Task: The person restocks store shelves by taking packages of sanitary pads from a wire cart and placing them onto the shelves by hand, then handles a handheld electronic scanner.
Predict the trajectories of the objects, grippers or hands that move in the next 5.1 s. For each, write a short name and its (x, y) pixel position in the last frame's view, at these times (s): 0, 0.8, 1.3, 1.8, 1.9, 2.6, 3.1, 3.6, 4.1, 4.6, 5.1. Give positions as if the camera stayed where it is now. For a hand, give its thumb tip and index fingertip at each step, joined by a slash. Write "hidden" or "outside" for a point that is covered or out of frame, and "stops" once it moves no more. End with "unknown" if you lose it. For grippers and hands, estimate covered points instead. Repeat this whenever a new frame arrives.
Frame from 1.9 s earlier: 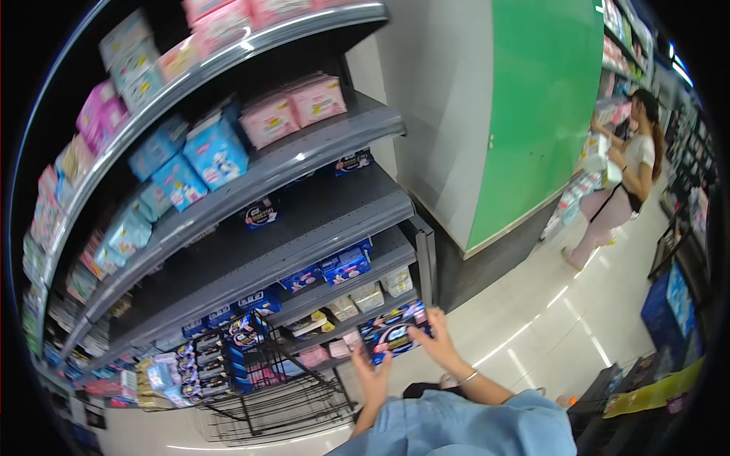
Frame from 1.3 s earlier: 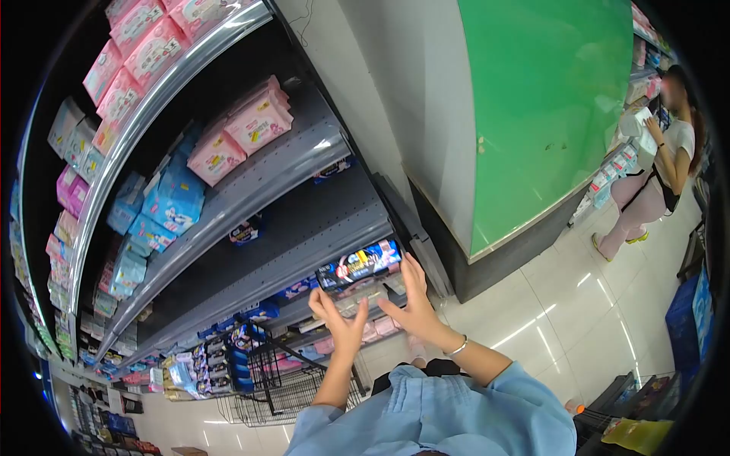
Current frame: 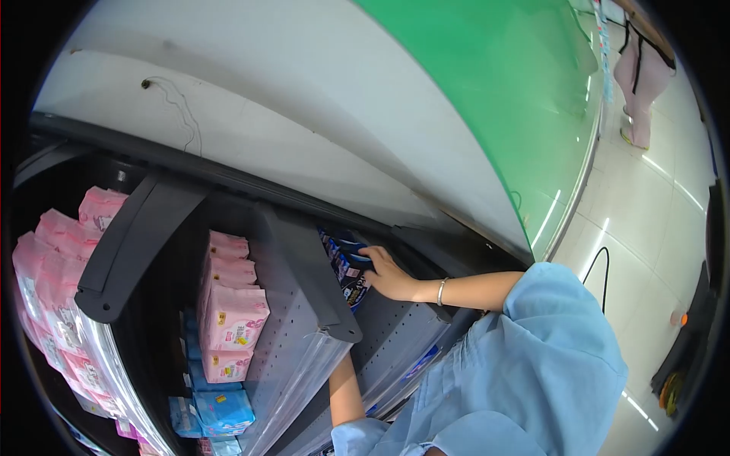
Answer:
dark blue 420 sanitary pad pack: (355, 439) (355, 439) (355, 439) (355, 439) (355, 439) (355, 439) (355, 439) (355, 439) (351, 442) (348, 443) outside
left hand: (314, 312)/(320, 302) (315, 308)/(320, 299) (320, 306)/(324, 299) (374, 335)/(356, 341) (397, 343)/(372, 357) (455, 408)/(435, 422) outside outside outside outside outside
right hand: (364, 276)/(360, 250) (347, 247)/(347, 241) (334, 243)/(340, 239) (410, 268)/(399, 252) (416, 278)/(404, 263) (425, 391)/(420, 396) outside outside (357, 449)/(337, 445) (354, 448)/(332, 441) outside

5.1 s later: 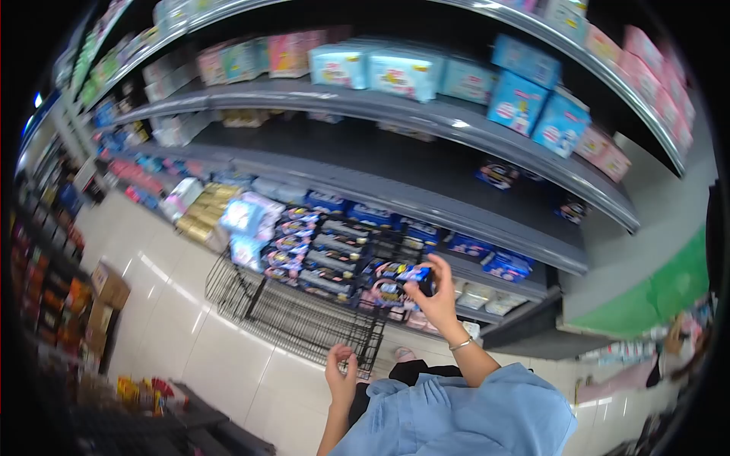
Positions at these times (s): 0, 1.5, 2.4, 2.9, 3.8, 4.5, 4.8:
dark blue 420 sanitary pad pack: (405, 277) (576, 231) hidden hidden (576, 222) stops
left hand: (353, 356)/(343, 343) (581, 233)/(571, 211) (568, 198)/(564, 195) (569, 208)/(560, 206) (612, 327)/(617, 309) (585, 348)/(587, 335) (528, 364)/(524, 354)
right hand: (407, 288)/(429, 256) (582, 234)/(590, 224) (598, 215)/(588, 210) (598, 229)/(589, 224) (671, 367)/(676, 365) unknown

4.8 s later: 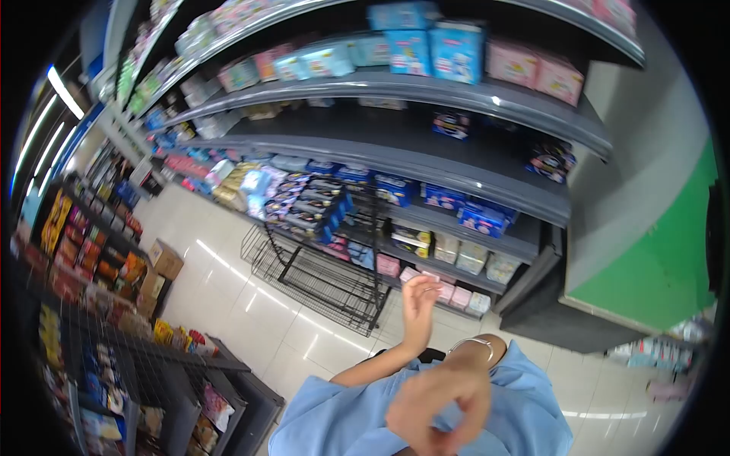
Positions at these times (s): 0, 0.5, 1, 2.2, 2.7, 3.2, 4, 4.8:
black and blue 350 sanitary pad pack: (303, 227) (303, 227) (303, 227) (295, 220) (336, 283) (440, 315) (488, 200) (484, 174)
left hand: (433, 292)/(426, 278) (298, 334)/(297, 328) (303, 309)/(306, 305) (264, 263)/(268, 260) (306, 271)/(314, 250) (408, 310)/(410, 286) (468, 196)/(461, 175) (469, 165)/(458, 156)
right hand: (447, 451)/(422, 451) (295, 312)/(300, 312) (314, 251)/(319, 227) (293, 225)/(303, 214) (344, 284)/(365, 275) (443, 344)/(477, 335) (503, 220)/(525, 203) (507, 184)/(519, 165)

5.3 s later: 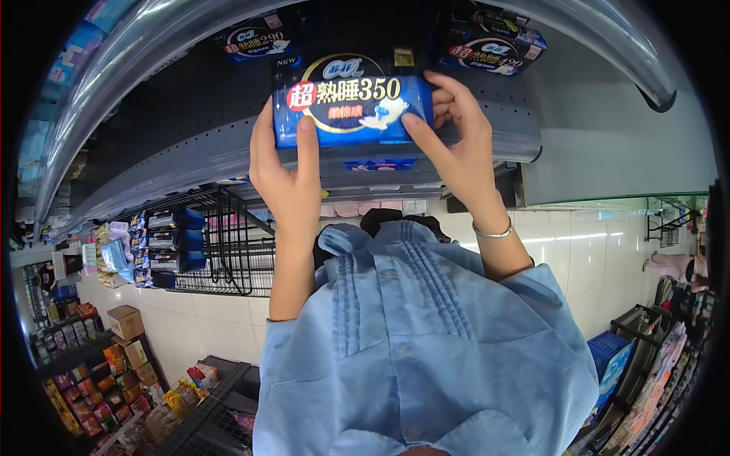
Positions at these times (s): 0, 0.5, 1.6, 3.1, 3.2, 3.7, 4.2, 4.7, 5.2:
black and blue 350 sanitary pad pack: (351, 100) (358, 73) (347, 82) (358, 12) (359, 9) (356, 10) (328, 7) hidden hidden
left hand: (305, 119)/(276, 101) (329, 93)/(286, 75) (322, 96)/(265, 92) (317, 112)/(317, 120) (317, 113)/(316, 120) (315, 112)/(313, 120) (298, 131)/(287, 115) (165, 256)/(153, 274) (169, 266)/(178, 270)
right hand: (404, 121)/(426, 80) (402, 94)/(443, 41) (436, 75)/(465, 65) (329, 49)/(352, 22) (331, 44)/(352, 14) (344, 17)/outside (326, 47)/(327, 52) (284, 187)/(269, 189) (279, 205)/(266, 207)

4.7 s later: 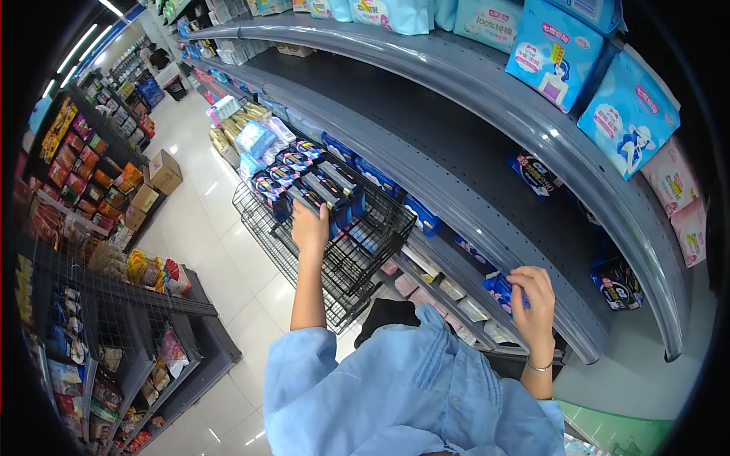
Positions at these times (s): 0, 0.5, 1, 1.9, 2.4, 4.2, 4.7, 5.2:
black and blue 350 sanitary pad pack: (308, 205) (308, 214) (435, 191) (566, 257) hidden hidden hidden hidden
left hand: (324, 204)/(294, 201) (316, 213)/(307, 220) (435, 226)/(418, 206) (556, 257)/(551, 213) (555, 249)/(558, 220) unknown
right hand: (516, 287)/(514, 281) (503, 291)/(502, 286) (474, 299)/(491, 263) (576, 282)/(610, 264) (587, 251)/(594, 239) unknown

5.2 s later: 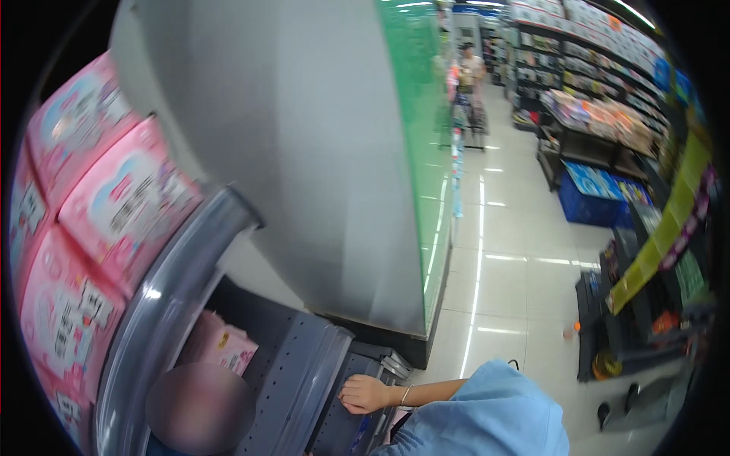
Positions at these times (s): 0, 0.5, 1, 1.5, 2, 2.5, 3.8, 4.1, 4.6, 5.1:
black and blue 350 sanitary pad pack: outside outside outside outside outside outside outside (282, 449) (276, 429) (271, 416)
left hand: (320, 453)/(302, 454) outside outside outside outside outside outside outside stops
right hand: (346, 404)/(346, 401) (345, 402)/(347, 400) (347, 403)/(348, 402) (347, 413)/(358, 409) (347, 419)/(348, 414) outside outside (284, 447)/(266, 434) (288, 434)/(260, 424) (280, 417)/(256, 409)

